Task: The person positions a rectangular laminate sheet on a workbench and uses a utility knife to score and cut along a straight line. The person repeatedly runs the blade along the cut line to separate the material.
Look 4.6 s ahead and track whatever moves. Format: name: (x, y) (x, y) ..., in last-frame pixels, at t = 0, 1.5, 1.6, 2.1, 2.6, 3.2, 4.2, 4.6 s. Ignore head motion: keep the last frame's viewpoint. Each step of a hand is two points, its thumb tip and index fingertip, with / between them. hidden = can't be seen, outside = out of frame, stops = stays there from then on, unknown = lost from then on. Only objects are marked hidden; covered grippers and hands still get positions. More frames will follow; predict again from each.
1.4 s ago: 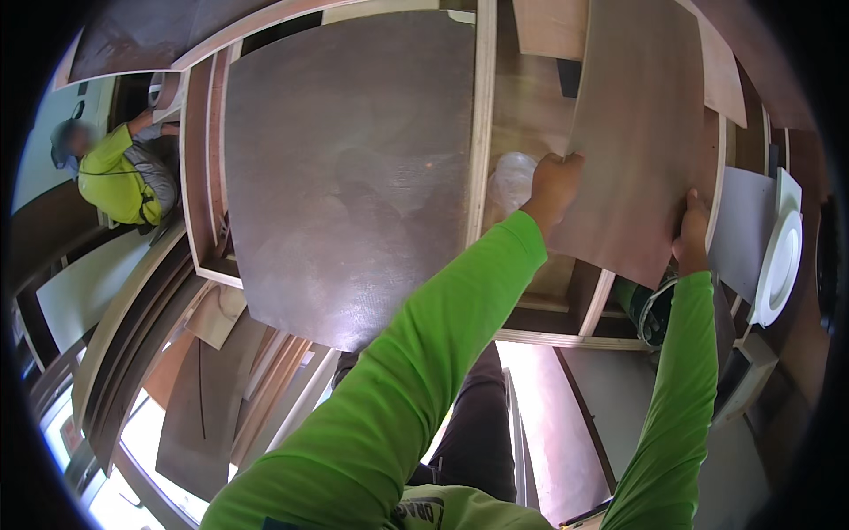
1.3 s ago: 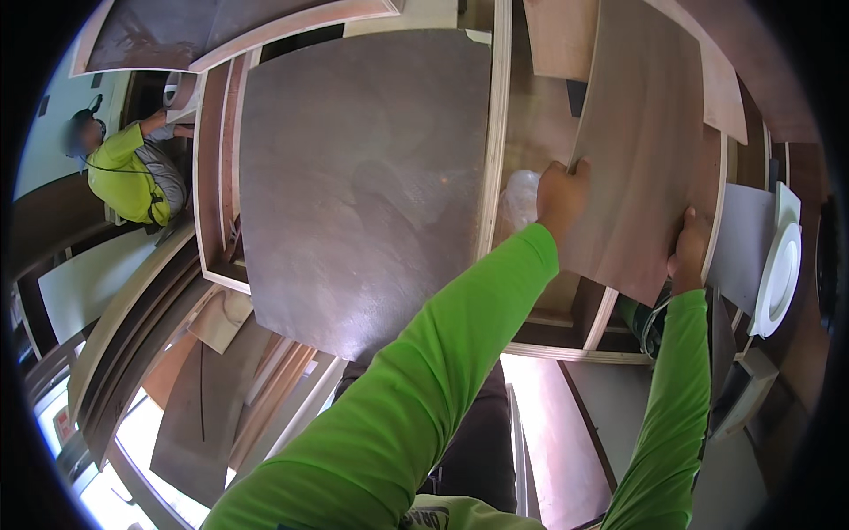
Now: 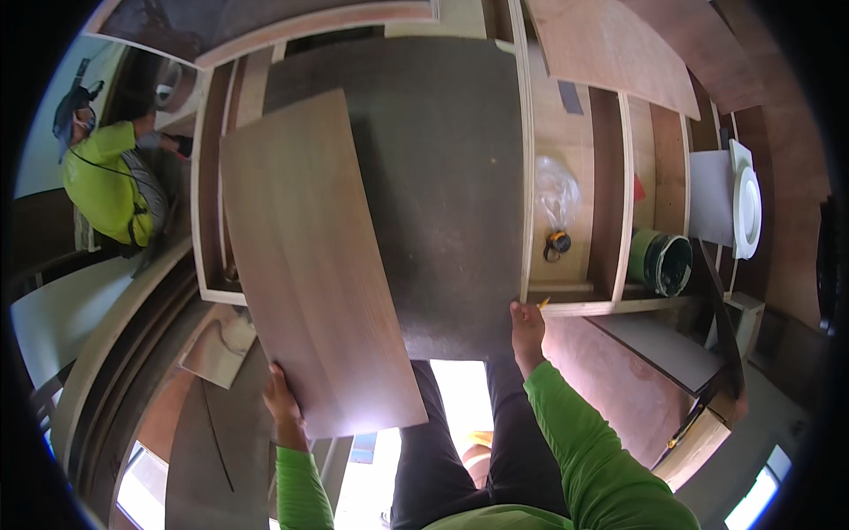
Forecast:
light brown rectangular wood panel: (316, 265) (389, 246) (392, 245) (391, 241) (394, 212) (396, 205) stops
large dark grey laminate sheet: (395, 196) (413, 213) (414, 214) (412, 214) (414, 174) stops
yellow pencil: (541, 305) (558, 285) (558, 286) (562, 288) (502, 261) (486, 234) stops
left hand: (271, 363)/(287, 365) (329, 292)/(339, 296) (331, 289)/(344, 296) (341, 287)/(343, 307) (348, 294)/(335, 304) (347, 236)/(330, 238) (341, 228)/(332, 231) (338, 228)/(329, 230)
right hand: (514, 304)/(515, 311) (534, 284)/(532, 287) (533, 284)/(532, 288) (535, 286)/(535, 288) (476, 280)/(480, 261) (454, 248)/(475, 220) (454, 245)/(471, 218) (454, 243)/(468, 216)

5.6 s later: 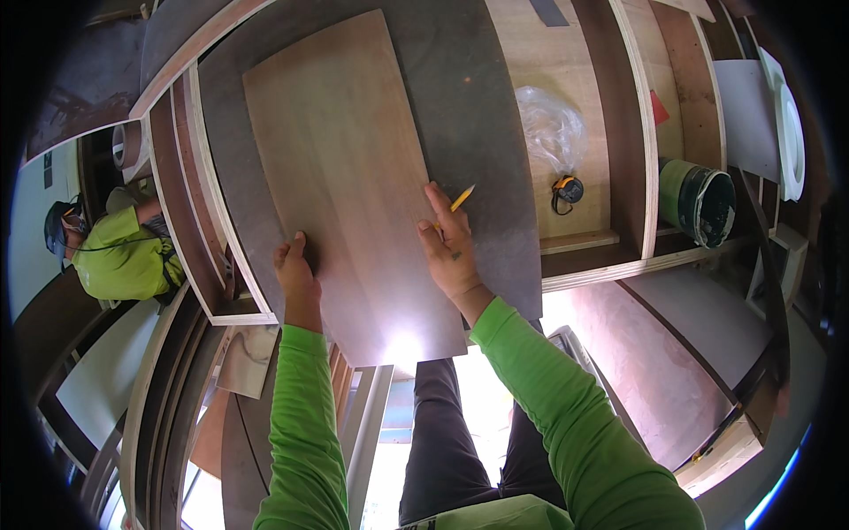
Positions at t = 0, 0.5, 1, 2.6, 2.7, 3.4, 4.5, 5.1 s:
yellow pencil: (459, 201) (460, 201) (461, 199) (516, 234) (510, 233) (513, 237) (455, 191) (454, 192)
left hand: (299, 233)/(295, 239) (299, 232)/(296, 235) (303, 231)/(298, 237) (307, 266)/(294, 261) (306, 261)/(293, 256) (332, 327)/(321, 322) (311, 205)/(289, 207) (313, 206)/(290, 203)
right hand: (421, 224)/(429, 187) (423, 223)/(431, 187) (423, 224)/(434, 187) (488, 257)/(488, 249) (482, 256)/(481, 251) (485, 262)/(484, 256) (429, 221)/(438, 186) (431, 223)/(437, 189)

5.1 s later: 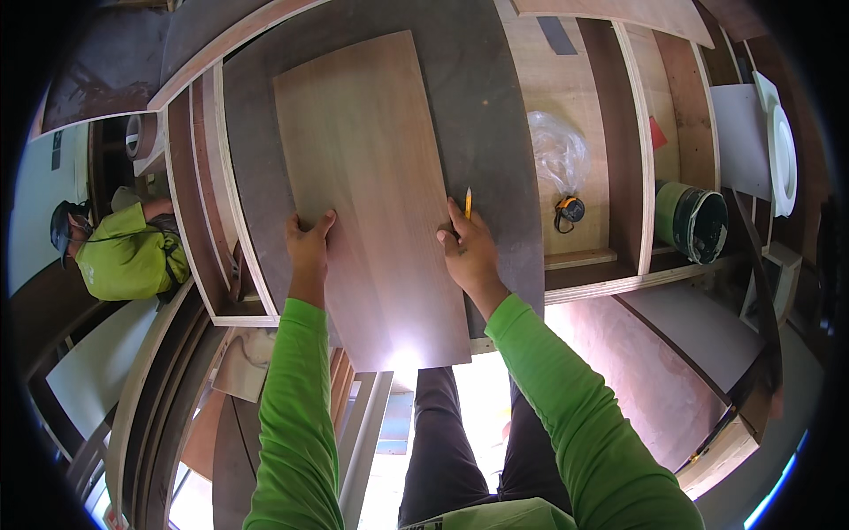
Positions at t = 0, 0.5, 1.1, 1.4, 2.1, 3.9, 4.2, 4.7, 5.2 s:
light brown rectangular wood panel: (369, 195) (372, 196) (375, 201) (374, 201) (370, 198) (367, 197) (371, 199) (380, 214) (380, 214)
yellow pencil: (467, 207) (468, 207) (472, 205) (469, 204) (464, 207) (467, 206) (468, 206) (491, 201) (575, 311)
left hand: (330, 212)/(306, 209) (330, 215)/(311, 206) (333, 210)/(318, 202) (331, 211)/(316, 201) (323, 214)/(313, 200) (324, 218)/(313, 198) (330, 218)/(315, 197) (377, 269)/(328, 246) (442, 443)/(441, 419)
right hand: (444, 235)/(450, 204) (446, 233)/(451, 202) (447, 236)/(455, 201) (447, 235)/(455, 199) (445, 234)/(453, 198) (448, 234)/(452, 201) (449, 234)/(454, 201) (461, 226)/(466, 197) (553, 338)/(549, 314)

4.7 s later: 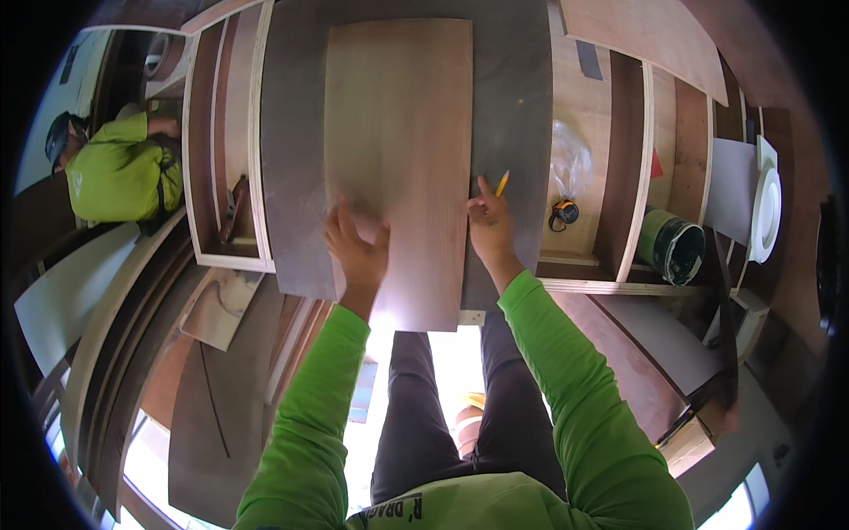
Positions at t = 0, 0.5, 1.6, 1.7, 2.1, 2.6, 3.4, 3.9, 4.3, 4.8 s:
yellow pencil: (500, 187) (557, 299) hidden hidden hidden hidden hidden hidden hidden hidden
yellow and black utility knife: hidden hidden hidden hidden hidden (534, 494) (584, 455) (505, 350) (501, 311) (493, 264)
left hand: (383, 229)/(342, 198) (412, 413)/(412, 389) (305, 342)/(306, 333) (306, 352)/(308, 339) (328, 368)/(323, 347) (325, 387)/(322, 374) (335, 383)/(324, 374) (428, 220)/(410, 186) (443, 211)/(422, 176) (442, 219)/(420, 184)
right hand: (469, 204)/(478, 179) (533, 321)/(533, 299) (514, 489)/(512, 472) (516, 471)/(508, 469) (514, 467)/(509, 475) (556, 471)/(551, 467) (571, 475)/(569, 448) (519, 353)/(496, 347) (490, 338)/(491, 304) (484, 301)/(482, 264)

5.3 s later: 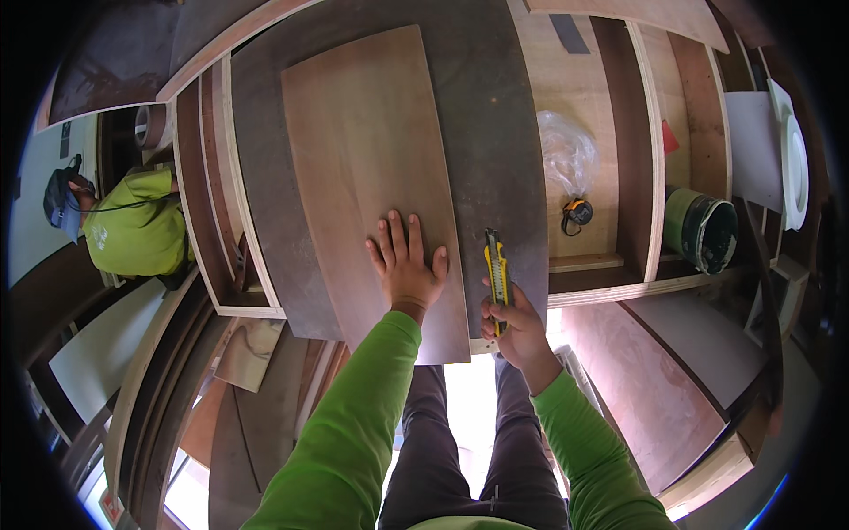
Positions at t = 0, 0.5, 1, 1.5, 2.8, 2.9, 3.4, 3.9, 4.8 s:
yellow and black utility knife: (496, 280) (495, 268) (503, 284) (511, 295) (494, 325) (491, 324) (501, 300) (592, 321) (604, 255)
right hand: (494, 309)/(487, 281) (481, 312)/(480, 270) (507, 328)/(489, 299) (516, 324)/(502, 318) (504, 351)/(490, 336) (503, 349)/(488, 337) (501, 325)/(497, 314) (579, 311)/(579, 319) (592, 253)/(592, 254)

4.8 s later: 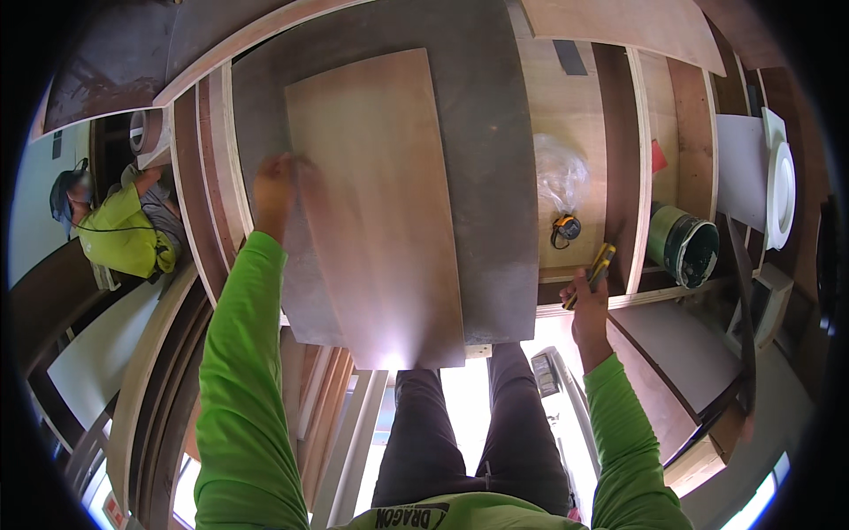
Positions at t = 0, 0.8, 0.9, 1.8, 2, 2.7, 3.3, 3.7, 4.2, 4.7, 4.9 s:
yellow and black utility knife: (592, 274) (270, 172) (247, 155) (260, 148) (248, 151) (247, 149) (247, 147) (258, 144) (329, 197) (482, 243) (527, 268)
left hand: (296, 155)/(298, 160) (270, 168)/(281, 164) (249, 150)/(260, 148) (255, 142)/(267, 140) (250, 143)/(261, 142) (247, 143)/(259, 142) (249, 139)/(258, 140) (253, 138)/(264, 140) (330, 195)/(335, 195) (476, 268)/(466, 252) (435, 219)/(419, 189)
right hand: (580, 271)/(581, 272) (466, 231)/(480, 204) (491, 260)/(499, 238) (513, 281)/(518, 264) (519, 282)/(523, 265) (523, 282)/(526, 264) (520, 286)/(525, 269) (519, 288)/(524, 271) (489, 279)/(489, 268) (477, 283)/(486, 261) (511, 286)/(510, 282)

